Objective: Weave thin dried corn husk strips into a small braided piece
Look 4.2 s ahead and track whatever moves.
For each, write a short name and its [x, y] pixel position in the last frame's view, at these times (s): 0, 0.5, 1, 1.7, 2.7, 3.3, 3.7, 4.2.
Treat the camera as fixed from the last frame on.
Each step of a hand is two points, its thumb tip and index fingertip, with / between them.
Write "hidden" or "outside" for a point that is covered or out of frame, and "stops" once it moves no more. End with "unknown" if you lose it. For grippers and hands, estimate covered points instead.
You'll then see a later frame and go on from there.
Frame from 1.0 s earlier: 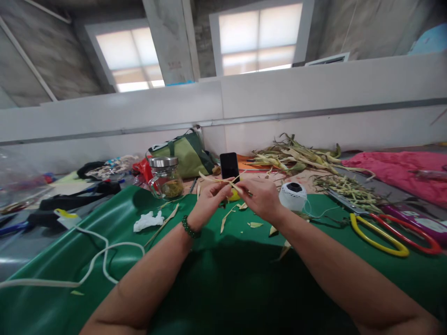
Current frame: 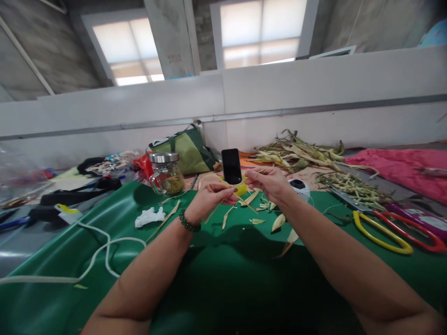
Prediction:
braided corn husk strips: [230, 187] [228, 187] [227, 187] [233, 176] [230, 187] [226, 182] [230, 183] [231, 186]
left hand: [240, 190]/[238, 192] [240, 190]/[236, 195] [237, 185]/[234, 190] [226, 178]/[230, 174] [237, 193]/[237, 197] [232, 182]/[233, 177] [235, 192]/[239, 181] [238, 198]/[242, 189]
right hand: [243, 172]/[245, 175] [245, 172]/[248, 177] [259, 159]/[260, 164] [242, 181]/[246, 190] [234, 190]/[232, 182] [231, 190]/[229, 193] [234, 188]/[235, 192] [221, 203]/[222, 208]

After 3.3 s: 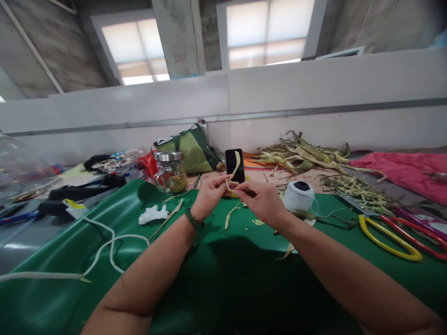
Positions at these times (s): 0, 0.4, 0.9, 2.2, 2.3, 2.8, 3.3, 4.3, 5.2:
left hand: [236, 181]/[236, 177] [239, 192]/[242, 181] [242, 197]/[246, 189] [233, 181]/[233, 176] [234, 183]/[234, 178] [241, 189]/[241, 190] [243, 186]/[241, 194] [246, 194]/[244, 194] [239, 194]/[232, 166]
right hand: [235, 190]/[233, 193] [237, 188]/[239, 191] [224, 203]/[225, 207] [243, 185]/[239, 184] [241, 191]/[235, 191] [234, 192]/[236, 197] [242, 182]/[242, 183] [238, 190]/[236, 193] [242, 193]/[241, 198]

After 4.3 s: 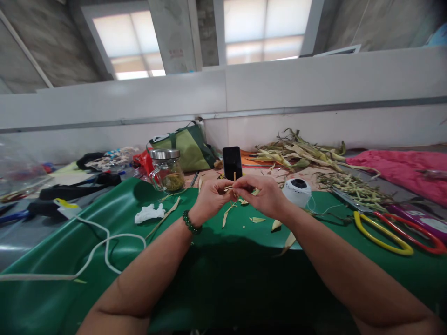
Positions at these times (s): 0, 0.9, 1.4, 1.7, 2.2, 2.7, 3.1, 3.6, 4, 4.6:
braided corn husk strips: [232, 186] [233, 185] [233, 186] [236, 185] [237, 187] [248, 197] [237, 192] [233, 183] [230, 186] [227, 182]
left hand: [243, 192]/[241, 192] [237, 192]/[229, 164] [235, 194]/[233, 163] [234, 196]/[233, 162] [239, 201]/[236, 169] [261, 212]/[256, 217] [256, 200]/[250, 208] [244, 187]/[243, 193] [242, 189]/[241, 194] [233, 184]/[230, 185]
right hand: [236, 188]/[233, 191] [239, 192]/[239, 197] [234, 192]/[234, 193] [237, 192]/[233, 192] [239, 190]/[238, 196] [243, 174]/[239, 177] [238, 185]/[240, 189] [241, 178]/[243, 184] [248, 176]/[256, 182] [242, 198]/[254, 206]

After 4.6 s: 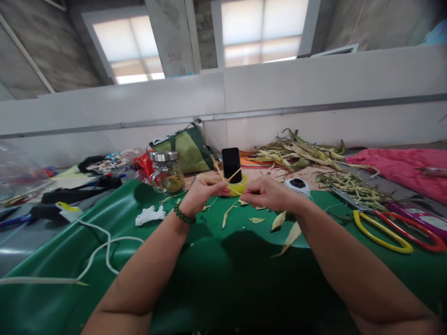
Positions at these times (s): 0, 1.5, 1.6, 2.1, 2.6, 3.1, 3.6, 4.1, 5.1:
braided corn husk strips: [226, 182] [235, 190] [233, 192] [232, 190] [230, 182] [238, 185] [234, 187] [228, 186] [222, 177]
left hand: [232, 185]/[229, 185] [242, 205]/[245, 205] [243, 200]/[243, 199] [241, 198]/[238, 199] [236, 186]/[236, 183] [247, 197]/[247, 197] [247, 195]/[244, 200] [240, 191]/[237, 194] [227, 175]/[227, 177]
right hand: [240, 199]/[253, 206] [236, 181]/[240, 189] [238, 176]/[242, 185] [241, 193]/[247, 199] [232, 192]/[242, 201] [239, 178]/[244, 185] [239, 179]/[239, 183] [247, 175]/[246, 178] [228, 194]/[237, 208]

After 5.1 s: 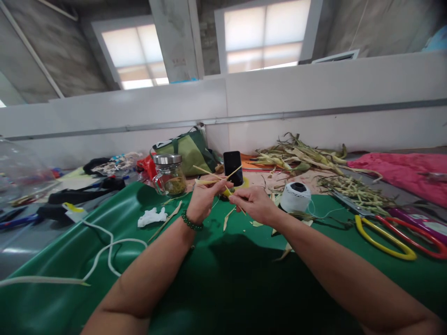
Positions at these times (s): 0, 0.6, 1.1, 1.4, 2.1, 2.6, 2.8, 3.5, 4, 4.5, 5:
braided corn husk strips: [223, 181] [227, 185] [232, 166] [239, 178] [238, 173] [240, 176] [239, 177] [240, 182] [239, 178] [239, 184] [243, 184]
left hand: [228, 179]/[229, 180] [235, 185]/[234, 194] [239, 170]/[238, 165] [249, 188]/[247, 183] [243, 177]/[244, 178] [248, 178]/[249, 184] [249, 178]/[246, 182] [250, 182]/[248, 187] [245, 176]/[243, 179] [255, 192]/[247, 190] [255, 192]/[250, 190]
right hand: [230, 197]/[238, 211] [234, 182]/[239, 194] [243, 172]/[240, 182] [250, 170]/[253, 163] [243, 177]/[242, 183] [246, 175]/[246, 178] [245, 178]/[246, 182] [251, 177]/[250, 181] [252, 175]/[251, 179] [249, 181]/[249, 185] [251, 179]/[250, 184]

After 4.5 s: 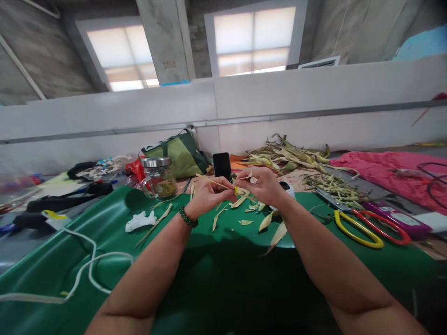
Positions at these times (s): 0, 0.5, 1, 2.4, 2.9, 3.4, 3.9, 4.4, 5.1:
braided corn husk strips: [225, 185] [228, 185] [227, 187] [220, 176] [218, 175] [229, 178] [218, 176] [214, 176] [215, 178]
left hand: [239, 192]/[232, 191] [238, 192]/[235, 190] [239, 192]/[233, 194] [227, 178]/[225, 176] [222, 174]/[224, 175] [220, 178]/[233, 177] [228, 178]/[226, 177] [224, 175]/[224, 179] [217, 175]/[220, 176]
right hand: [234, 182]/[234, 186] [235, 180]/[235, 184] [234, 183]/[234, 187] [216, 192]/[219, 202] [216, 193]/[220, 202] [237, 168]/[240, 181] [232, 176]/[241, 191] [217, 196]/[221, 210] [223, 192]/[226, 206]

